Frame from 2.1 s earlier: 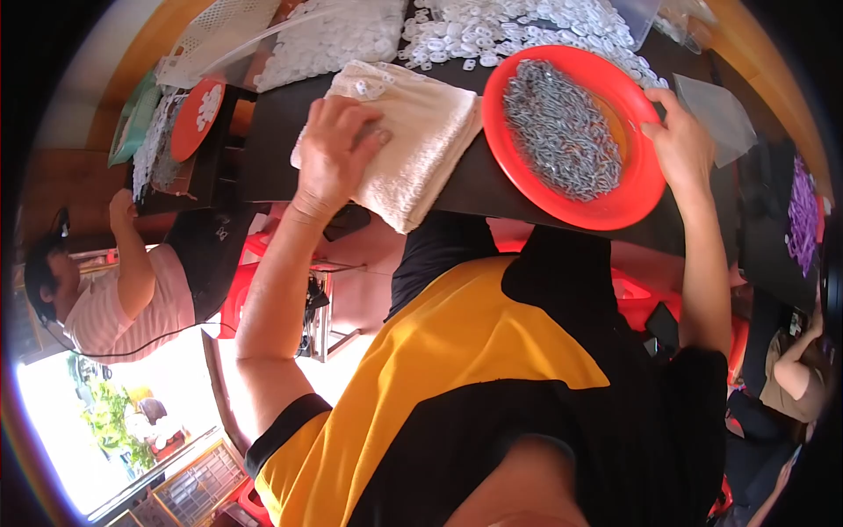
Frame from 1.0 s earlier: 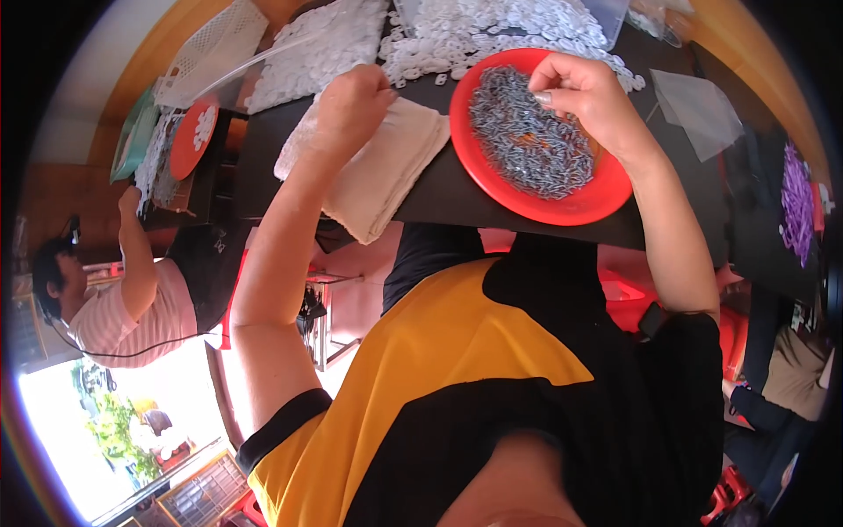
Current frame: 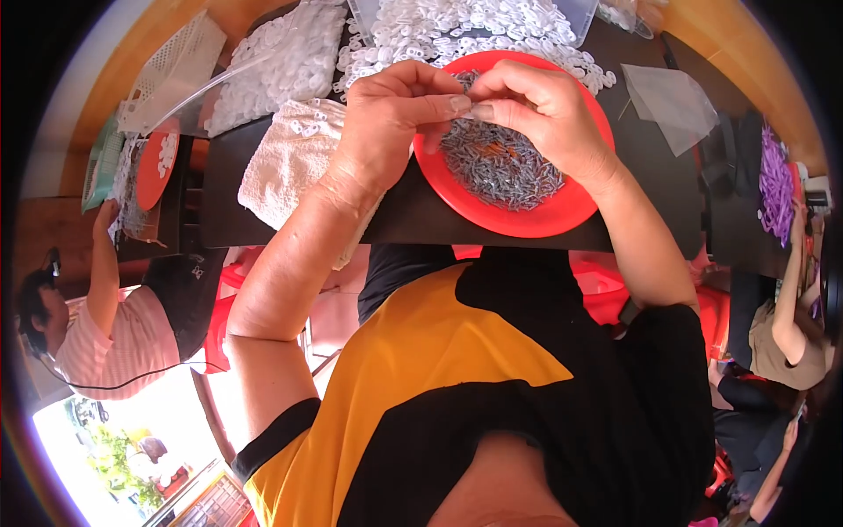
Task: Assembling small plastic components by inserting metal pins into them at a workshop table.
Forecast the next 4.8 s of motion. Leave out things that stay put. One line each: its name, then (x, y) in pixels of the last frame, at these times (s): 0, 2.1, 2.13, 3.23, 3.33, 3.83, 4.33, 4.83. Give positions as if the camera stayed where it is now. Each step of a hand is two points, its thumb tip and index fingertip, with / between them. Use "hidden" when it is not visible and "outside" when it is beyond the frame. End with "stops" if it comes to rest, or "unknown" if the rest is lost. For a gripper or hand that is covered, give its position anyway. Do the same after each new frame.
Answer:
small white plastic component: (466, 112) (346, 95) (343, 99) (360, 106) stops
small metal pin: (472, 112) hidden hidden (373, 109) (367, 107) (369, 102) (365, 107) (368, 108)
left hand: (458, 100)/(455, 91) (350, 103)/(351, 92) (341, 106)/(342, 93) (352, 104)/(357, 102) (352, 103)/(357, 101) (354, 108)/(360, 106) (357, 112)/(359, 108) (359, 115)/(359, 109)
right hand: (484, 110)/(478, 96) (405, 120)/(399, 116) (398, 120)/(394, 116) (381, 108)/(377, 106) (375, 104)/(370, 102) (379, 100)/(373, 95) (378, 107)/(372, 103) (380, 107)/(374, 104)

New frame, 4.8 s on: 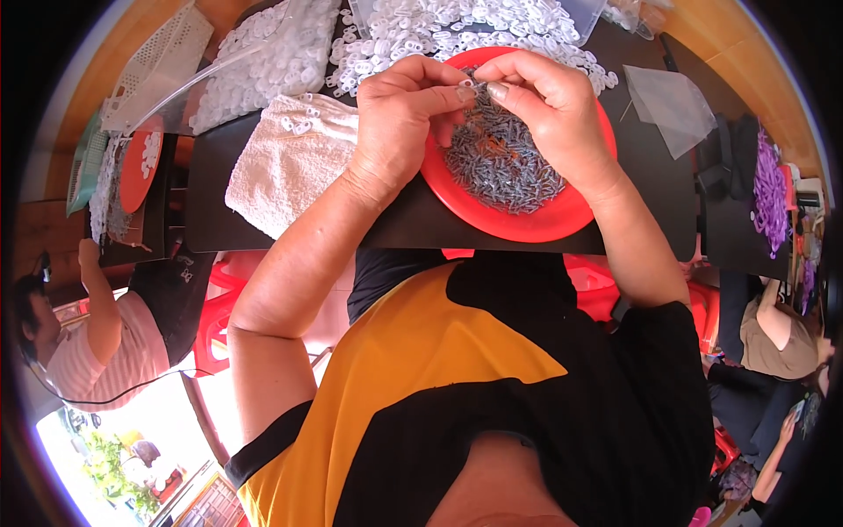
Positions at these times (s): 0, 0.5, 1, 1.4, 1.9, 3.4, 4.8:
red plastic bowl of metal pins: (518, 146) (518, 146) (518, 146) (518, 146) (511, 141) (653, 135) (630, 124)
folded cream towel: (302, 167) (302, 167) (302, 167) (302, 167) (302, 167) (522, 149) (538, 158)
small white plastic component: (468, 86) (472, 89) (472, 97) (456, 84) (323, 144) hidden hidden
left hand: (466, 90)/(462, 83) (466, 92)/(466, 87) (465, 98)/(466, 91) (449, 85)/(447, 80) (320, 148)/(318, 144) (574, 91)/(573, 92) (502, 66)/(506, 65)
right hand: (497, 86)/(490, 81) (492, 96)/(489, 94) (494, 108)/(503, 107) (511, 101)/(520, 96) (588, 99)/(597, 85) (717, 160)/(719, 141) (704, 133)/(709, 114)

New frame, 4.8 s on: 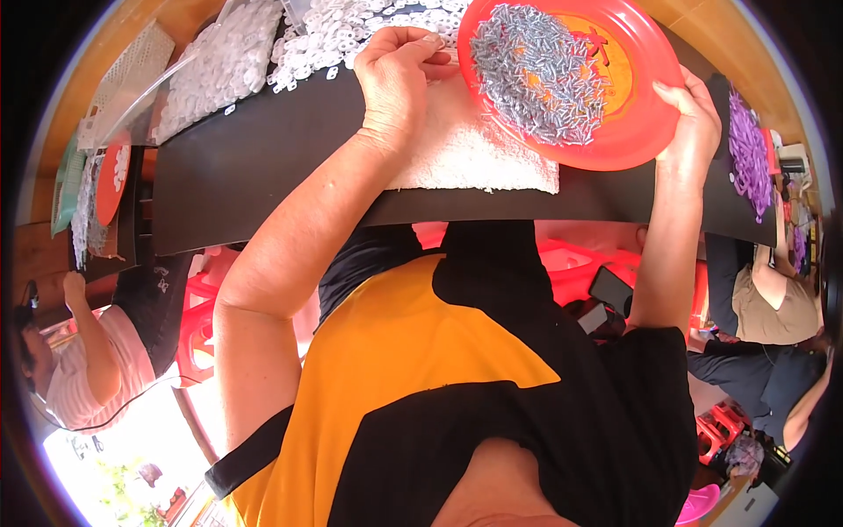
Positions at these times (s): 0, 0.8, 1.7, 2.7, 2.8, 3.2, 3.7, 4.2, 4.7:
red plastic bowl of metal pins: (572, 79) (582, 77) (596, 76) (641, 122) stops
left hand: (429, 40)/(434, 39) (438, 42)/(438, 42) (442, 42)/(440, 44) (438, 42)/(438, 44) (443, 46)/(443, 47) (437, 44)/(440, 42) (450, 51)/(447, 51) (447, 49)/(445, 48) (458, 52)/(457, 52)
right hand: (660, 83)/(664, 64) (668, 83)/(674, 69) (675, 97)/(680, 87) (703, 137)/(715, 143) (702, 124)/(710, 122) (561, 162)/(562, 157) (546, 163)/(538, 160) (543, 162)/(536, 160) (539, 105)/(539, 98)

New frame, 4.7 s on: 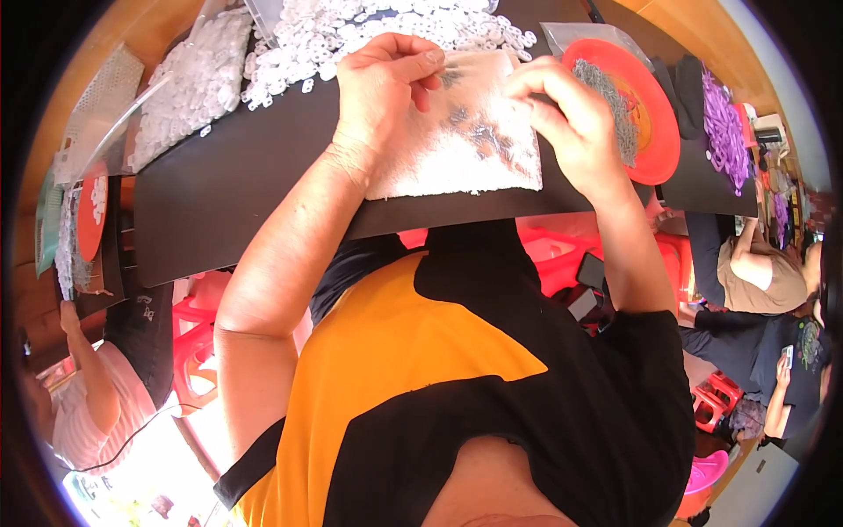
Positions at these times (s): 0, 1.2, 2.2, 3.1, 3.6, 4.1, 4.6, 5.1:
small white plastic component: hidden (436, 46) (428, 49) (432, 51) (426, 48) (426, 47) (417, 53) (417, 51)
small metal pin: hidden (443, 43) (433, 44) (438, 50) (436, 47) (434, 42) (425, 48) (424, 49)
left hand: (437, 55)/(436, 55) (424, 45)/(428, 46) (421, 50)/(421, 50) (422, 52)/(425, 53) (421, 48)/(419, 49) (420, 47)/(418, 46) (418, 56)/(415, 56) (415, 52)/(411, 50)
right hand: (523, 106)/(522, 99) (464, 40)/(455, 34) (453, 49)/(445, 34) (460, 54)/(453, 44) (456, 55)/(450, 43) (448, 43)/(449, 38) (440, 54)/(436, 48) (448, 57)/(435, 45)

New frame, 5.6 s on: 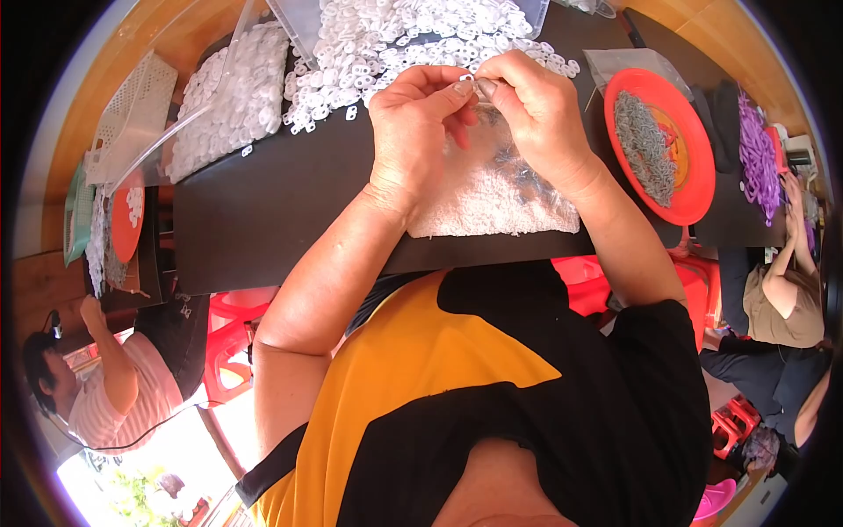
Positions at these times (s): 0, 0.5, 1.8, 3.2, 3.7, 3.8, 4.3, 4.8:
left hand: (463, 81)/(462, 78) (462, 84)/(463, 87) (468, 90)/(465, 87) (461, 94)/(459, 95) (461, 90)/(459, 91) (462, 92)/(459, 92) (467, 91)/(466, 93) (471, 89)/(471, 94)

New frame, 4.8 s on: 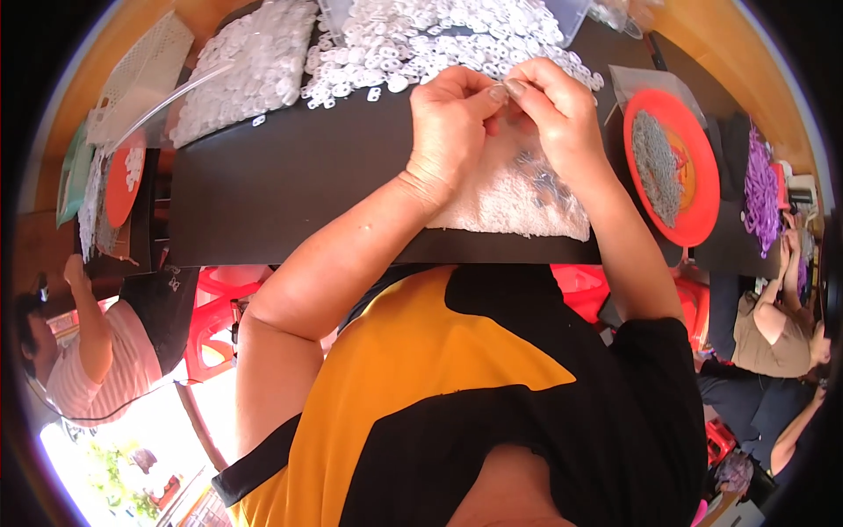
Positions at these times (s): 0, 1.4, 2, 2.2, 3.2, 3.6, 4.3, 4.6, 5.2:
small white plastic component: (499, 86) (490, 54) (488, 51) (490, 53) (477, 73) (478, 68) (486, 75) stops
small metal pin: (504, 82) (509, 50) (501, 51) (502, 52) (486, 72) (490, 70) (493, 74) (505, 68) (497, 72)
left hand: (499, 87)/(498, 93) (482, 55)/(488, 62) (484, 54)/(484, 61) (487, 56)/(487, 63) (473, 75)/(478, 80) (472, 70)/(477, 77) (482, 76)/(485, 83) stops
right hand: (513, 87)/(508, 86) (518, 51)/(513, 49) (519, 58)/(512, 50) (519, 57)/(513, 50) (507, 85)/(494, 69) (511, 77)/(501, 65) (508, 80)/(507, 75) (515, 70)/(513, 63) (515, 80)/(511, 70)

